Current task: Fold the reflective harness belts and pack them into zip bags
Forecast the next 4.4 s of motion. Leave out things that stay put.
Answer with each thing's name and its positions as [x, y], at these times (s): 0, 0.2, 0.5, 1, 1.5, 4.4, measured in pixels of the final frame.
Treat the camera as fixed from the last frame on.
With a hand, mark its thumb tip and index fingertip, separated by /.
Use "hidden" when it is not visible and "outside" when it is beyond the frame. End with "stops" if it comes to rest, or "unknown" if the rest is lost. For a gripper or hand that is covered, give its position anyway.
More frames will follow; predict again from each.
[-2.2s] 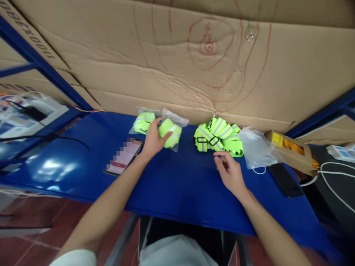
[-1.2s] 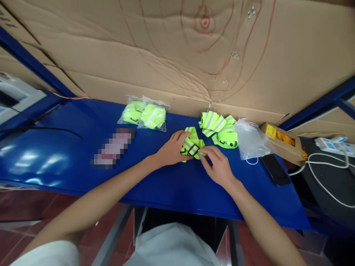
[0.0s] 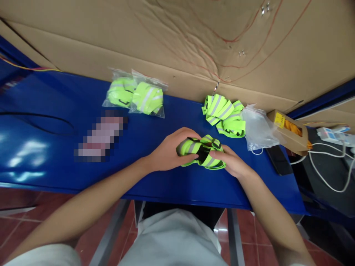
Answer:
neon yellow reflective harness belt: [202, 151] [200, 153] [192, 150] [197, 149] [202, 148] [200, 186]
left hand: [196, 155]/[200, 139] [191, 150]/[194, 135] [185, 142]/[189, 132] [191, 152]/[197, 137] [191, 159]/[193, 150] [151, 117]/[156, 97]
right hand: [207, 152]/[201, 148] [211, 148]/[203, 150] [213, 141]/[214, 133] [196, 158]/[197, 142] [194, 159]/[197, 148] [267, 143]/[274, 119]

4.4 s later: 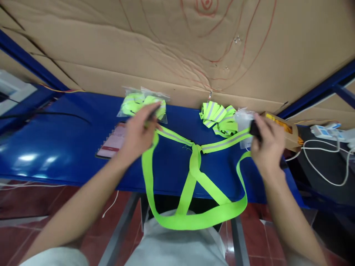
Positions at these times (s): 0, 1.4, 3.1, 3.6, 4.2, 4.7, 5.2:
neon yellow reflective harness belt: [195, 170] [202, 157] [203, 146] [200, 147] [205, 146] [201, 145] [201, 146]
left hand: [157, 120]/[161, 105] [199, 156]/[200, 117] [214, 163]/[209, 159] [207, 150]/[208, 145] [203, 151]/[206, 130] [195, 141]/[198, 134] [206, 154]/[206, 141]
right hand: [254, 138]/[255, 116] [220, 148]/[214, 120] [209, 138]/[204, 134] [210, 132]/[207, 131] [221, 129]/[216, 123] [212, 147]/[206, 135] unknown

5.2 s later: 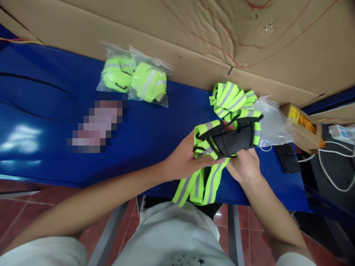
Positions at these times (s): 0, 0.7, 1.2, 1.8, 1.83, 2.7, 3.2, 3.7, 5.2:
neon yellow reflective harness belt: [217, 148] [213, 156] [221, 164] [226, 160] [226, 161] [203, 158] [212, 158] [204, 156] [209, 161]
left hand: [226, 163]/[224, 142] [224, 160]/[223, 147] [232, 157]/[256, 173] [250, 169]/[249, 154] [249, 169]/[249, 152] [219, 142]/[226, 158] [220, 155]/[236, 163] [219, 147]/[226, 149] [211, 167]/[211, 133]

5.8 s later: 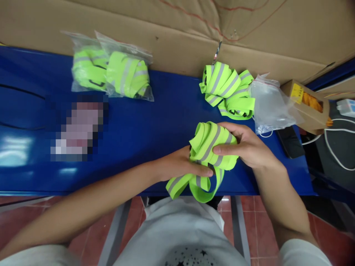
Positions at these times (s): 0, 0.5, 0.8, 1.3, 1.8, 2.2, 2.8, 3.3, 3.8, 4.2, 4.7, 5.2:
neon yellow reflective harness belt: [210, 150] [206, 149] [205, 144] [184, 142] [197, 140] [201, 125] [179, 123] [189, 126] [185, 123] [172, 119] [181, 137] [193, 149]
clear plastic zip bag: [272, 106] [272, 106] [272, 106] [272, 106] [272, 106] [272, 106] [272, 106] [272, 106] [268, 106] [218, 113] [220, 104] [208, 104]
left hand: [217, 177]/[219, 164] [217, 177]/[220, 167] [216, 165]/[213, 168] [204, 142]/[209, 133] [208, 151]/[210, 139] [207, 144]/[204, 128] [195, 128]/[196, 112] [204, 135]/[202, 122] [199, 133]/[198, 114] [180, 128]/[184, 109] [186, 152]/[194, 131] [199, 162]/[203, 136]
right hand: [213, 152]/[207, 131] [204, 152]/[204, 131] [211, 142]/[208, 125] [197, 149]/[182, 133] [204, 148]/[203, 122] [205, 138]/[211, 117] [196, 150]/[190, 125] [204, 133]/[201, 118] [252, 120]/[257, 111] [237, 126]/[225, 125] [205, 133]/[202, 133] [216, 132]/[204, 131]

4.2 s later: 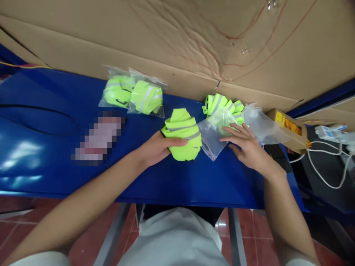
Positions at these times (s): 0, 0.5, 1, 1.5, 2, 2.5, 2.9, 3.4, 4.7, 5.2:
neon yellow reflective harness belt: [183, 134] [189, 149] [196, 160] [191, 159] [190, 158] [192, 139] [192, 140] [196, 130] [195, 166] [187, 160]
clear plastic zip bag: [217, 132] [219, 125] [210, 125] [212, 123] [211, 127] [193, 110] [188, 108] [195, 114] [195, 159] [189, 153]
left hand: [190, 142]/[191, 128] [194, 161]/[199, 145] [202, 171]/[204, 149] [202, 162]/[202, 150] [201, 162]/[203, 151] [199, 148]/[202, 138] [186, 135]/[194, 128] [201, 152]/[199, 140] [195, 148]/[200, 144] [187, 131]/[191, 135]
right hand: [233, 143]/[223, 142] [206, 147]/[203, 147] [216, 147]/[206, 145] [212, 151]/[202, 147] [205, 159]/[195, 156] [195, 160]/[200, 147] [192, 157]/[192, 149] [197, 156]/[198, 151] [216, 149]/[212, 143] [211, 145]/[212, 144]

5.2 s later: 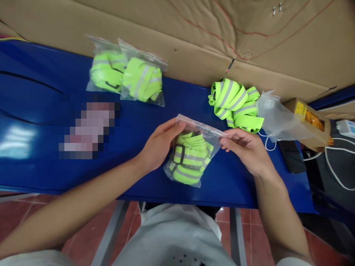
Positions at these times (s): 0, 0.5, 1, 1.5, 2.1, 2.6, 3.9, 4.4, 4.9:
neon yellow reflective harness belt: [190, 157] [192, 159] [194, 163] [196, 170] [194, 174] [193, 174] [192, 183] [197, 164] [187, 87]
clear plastic zip bag: [193, 151] [195, 152] [197, 156] [198, 163] [195, 167] [193, 168] [193, 180] [198, 160] [190, 78]
left hand: [191, 123]/[196, 128] [187, 121]/[196, 124] [191, 125]/[199, 130] [196, 131]/[205, 134] [196, 132]/[201, 141] [200, 139]/[204, 142] [197, 144]/[200, 146] [196, 126]/[193, 128] [195, 92]/[171, 53]
right hand: [220, 141]/[220, 139] [223, 139]/[225, 140] [221, 141]/[224, 144] [216, 146]/[220, 148] [212, 148]/[212, 148] [207, 149]/[206, 147] [205, 152]/[208, 156] [218, 138]/[217, 142] [252, 121]/[241, 119]

